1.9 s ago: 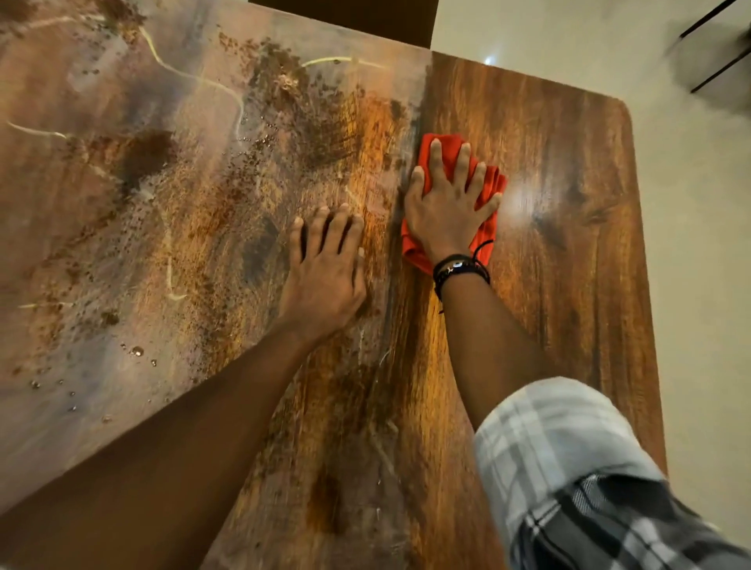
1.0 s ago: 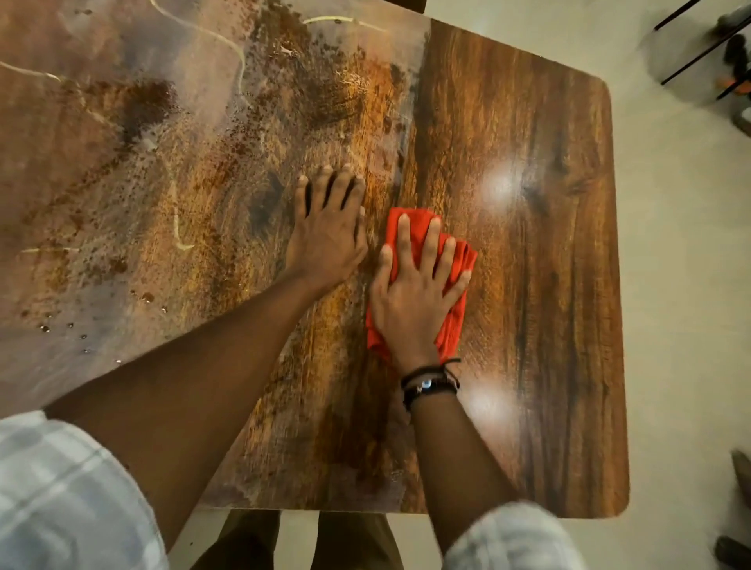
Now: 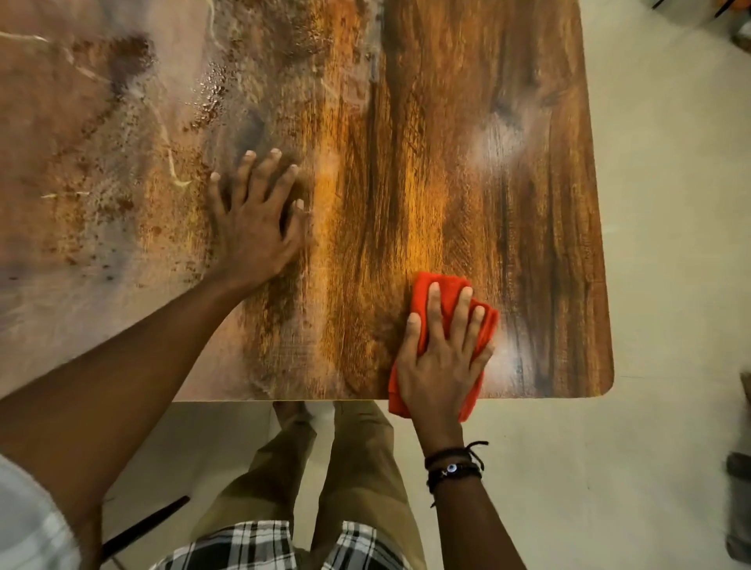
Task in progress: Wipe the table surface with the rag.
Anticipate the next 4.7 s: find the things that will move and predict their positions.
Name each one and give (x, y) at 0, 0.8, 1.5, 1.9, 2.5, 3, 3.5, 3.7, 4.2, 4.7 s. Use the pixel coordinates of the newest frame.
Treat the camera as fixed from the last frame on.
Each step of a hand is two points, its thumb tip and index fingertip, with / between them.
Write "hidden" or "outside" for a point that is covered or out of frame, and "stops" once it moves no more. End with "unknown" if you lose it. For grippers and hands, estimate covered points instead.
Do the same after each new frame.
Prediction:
red cleaning rag: (440, 347) (337, 257) (332, 309) (364, 128) (356, 86) (361, 21) outside (346, 16) outside (323, 60)
left hand: (297, 204)/(289, 169) (265, 195)/(265, 167) (280, 131)/(268, 118) (290, 94)/(276, 62) (283, 83)/(273, 57) (281, 58)/(266, 32) (282, 58)/(270, 31) (281, 60)/(269, 32) (277, 62)/(268, 32) (251, 59)/(232, 27)
right hand: (414, 322)/(441, 289) (303, 228)/(322, 194) (287, 288)/(308, 248) (331, 103)/(349, 71) (313, 66)/(322, 31) outside outside outside outside (282, 45)/(284, 11)

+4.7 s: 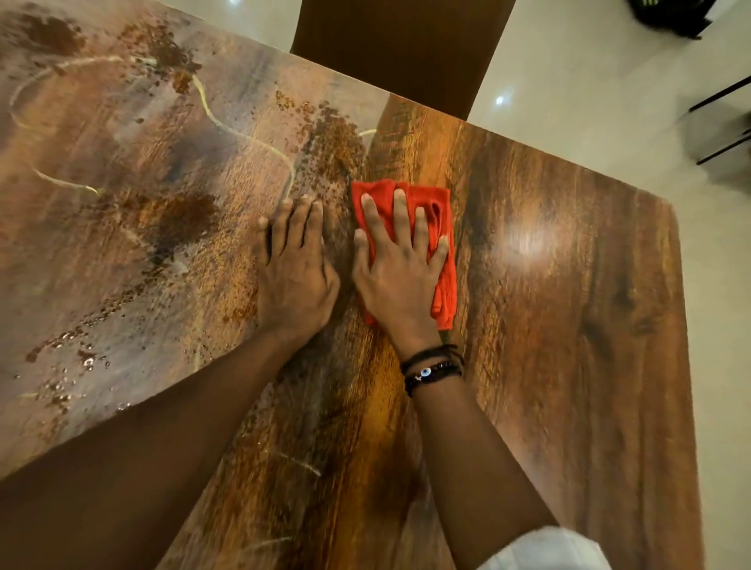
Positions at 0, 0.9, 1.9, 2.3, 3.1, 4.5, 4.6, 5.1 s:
red cleaning rag: (404, 254) (379, 267) (382, 262) outside (344, 332) (207, 509) (242, 405) (243, 358)
left hand: (324, 249)/(311, 205) (317, 254)/(316, 223) (262, 369)/(261, 320) (253, 378)/(261, 322) (250, 376)/(261, 324) (98, 405)/(118, 351) (102, 403)/(123, 348) (93, 407)/(121, 353)
right hand: (361, 235)/(372, 197) (334, 240)/(349, 201) (339, 236)/(361, 202) (225, 549)/(266, 485) (300, 309)/(331, 269) (153, 470)/(189, 410) (192, 375)/(228, 326) (183, 338)/(217, 288)

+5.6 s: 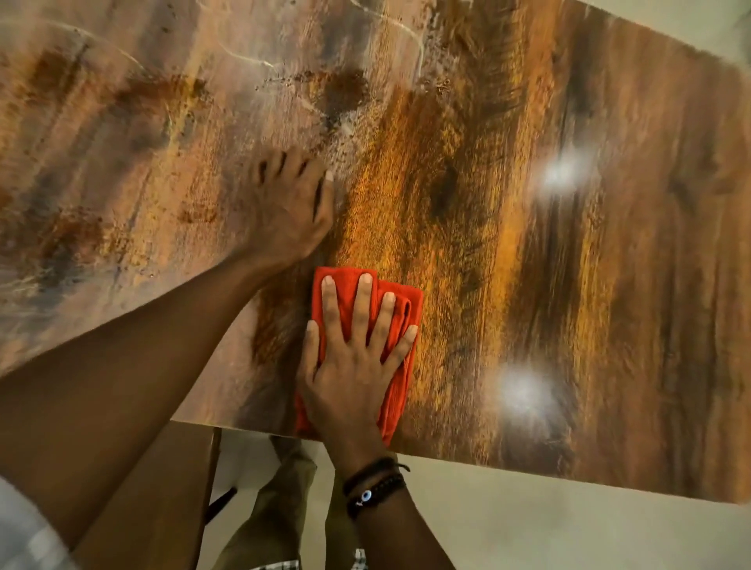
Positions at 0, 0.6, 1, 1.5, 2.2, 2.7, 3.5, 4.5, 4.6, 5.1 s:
red cleaning rag: (359, 353) (449, 54) (437, 95) (447, 97) (498, 5) outside outside (411, 55) (414, 7) (403, 67)
left hand: (324, 176)/(313, 180) (347, 109)/(337, 82) (349, 112)/(342, 76) (348, 110)/(340, 74) (348, 109)/(343, 74) (347, 109)/(345, 73) (348, 109)/(345, 74) (348, 114)/(343, 75) (348, 112)/(344, 74) (348, 118)/(345, 73)
right hand: (315, 326)/(336, 283) (419, 24)/outside (399, 70)/(418, 34) (415, 66)/(433, 32) outside outside outside (381, 39)/(406, 8) outside (373, 67)/(392, 31)

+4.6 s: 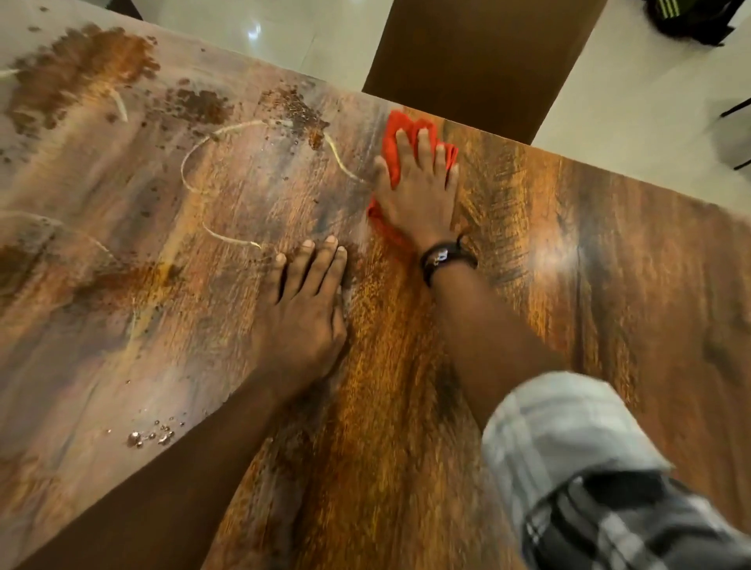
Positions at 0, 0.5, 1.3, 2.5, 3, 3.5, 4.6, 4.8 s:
red cleaning rag: (412, 176) (401, 244) (401, 258) (325, 472) (272, 534) (269, 498) (374, 215) (323, 310)
left hand: (340, 296)/(336, 250) (339, 305)/(338, 252) (318, 299)/(320, 258) (181, 563)/(210, 481) (177, 566)/(206, 477) (150, 523)/(182, 459) (259, 289)/(260, 240) (260, 294)/(262, 241)
right hand: (384, 161)/(408, 134) (368, 246)/(389, 208) (371, 253)/(392, 216) (286, 480)/(324, 422) (228, 540)/(268, 471) (223, 517)/(263, 450) (346, 212)/(371, 179) (289, 324)/(317, 277)

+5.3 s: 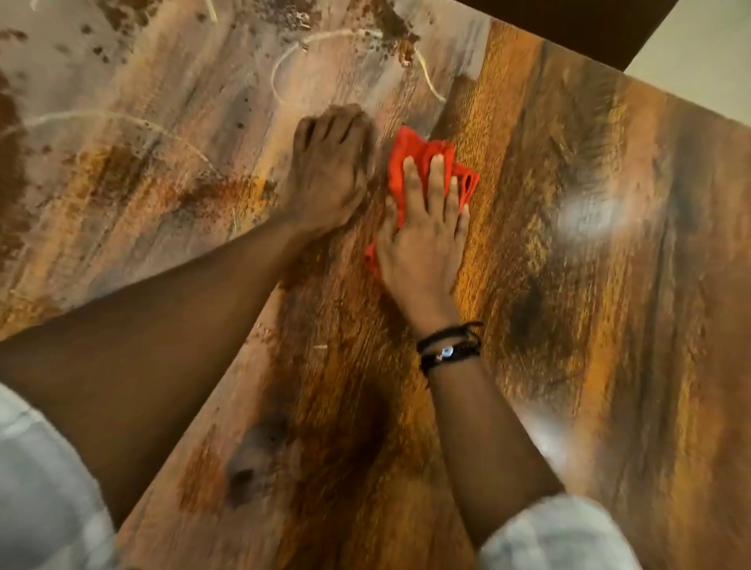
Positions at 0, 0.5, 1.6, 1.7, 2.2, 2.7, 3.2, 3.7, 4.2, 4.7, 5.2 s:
red cleaning rag: (422, 202) (482, 35) (464, 34) (452, 61) (370, 321) (388, 190) (276, 498) (360, 272) (247, 467) (369, 155) (323, 267)
left hand: (362, 166)/(364, 122) (369, 151)/(371, 112) (370, 149)/(372, 108) (368, 154)/(371, 111) (293, 265)/(296, 226) (288, 275)/(297, 231) (282, 285)/(298, 233) (281, 278)/(297, 233) (266, 246)/(283, 214) (267, 209)/(269, 168) (261, 207)/(261, 165)
right hand: (393, 205)/(414, 162) (461, 13)/outside (439, 15)/outside (427, 50)/(448, 18) (334, 329)/(358, 279) (355, 187)/(381, 147) (231, 508)/(266, 448) (322, 273)/(356, 231) (199, 474)/(244, 418) (337, 144)/(377, 111) (284, 269)/(317, 223)

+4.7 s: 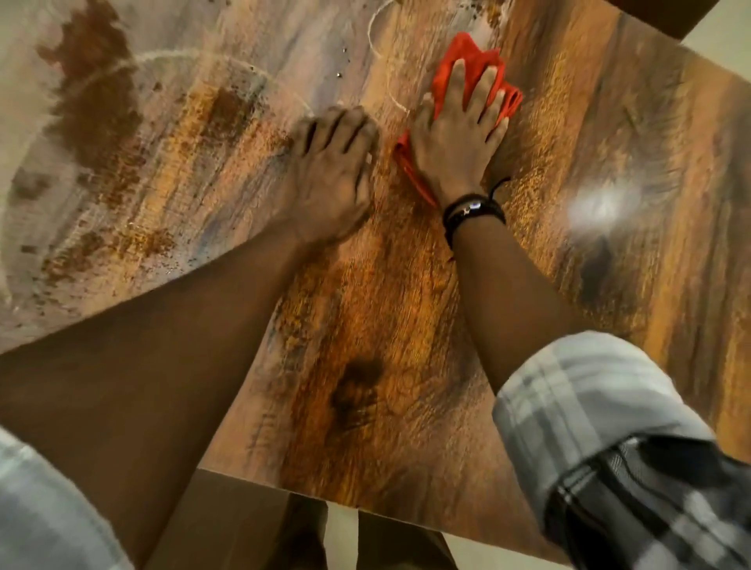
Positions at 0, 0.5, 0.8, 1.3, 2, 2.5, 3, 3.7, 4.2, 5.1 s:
red cleaning rag: (459, 115) (419, 220) (488, 32) (462, 44) outside (411, 139) outside (341, 303) (366, 171) (277, 305)
left hand: (368, 161)/(367, 122) (363, 159)/(360, 119) (368, 156)/(361, 114) (367, 154)/(363, 112) (369, 155)/(363, 113) (356, 156)/(344, 108) (356, 158)/(341, 108) (264, 243)/(257, 200) (228, 308)/(218, 256) (153, 301)/(133, 249)
right hand: (433, 102)/(470, 72) (385, 219)/(415, 177) (467, 11)/outside (431, 45)/(456, 3) outside (374, 152)/(386, 107) outside (301, 327)/(313, 270) (327, 178)/(352, 127) (239, 324)/(246, 267)

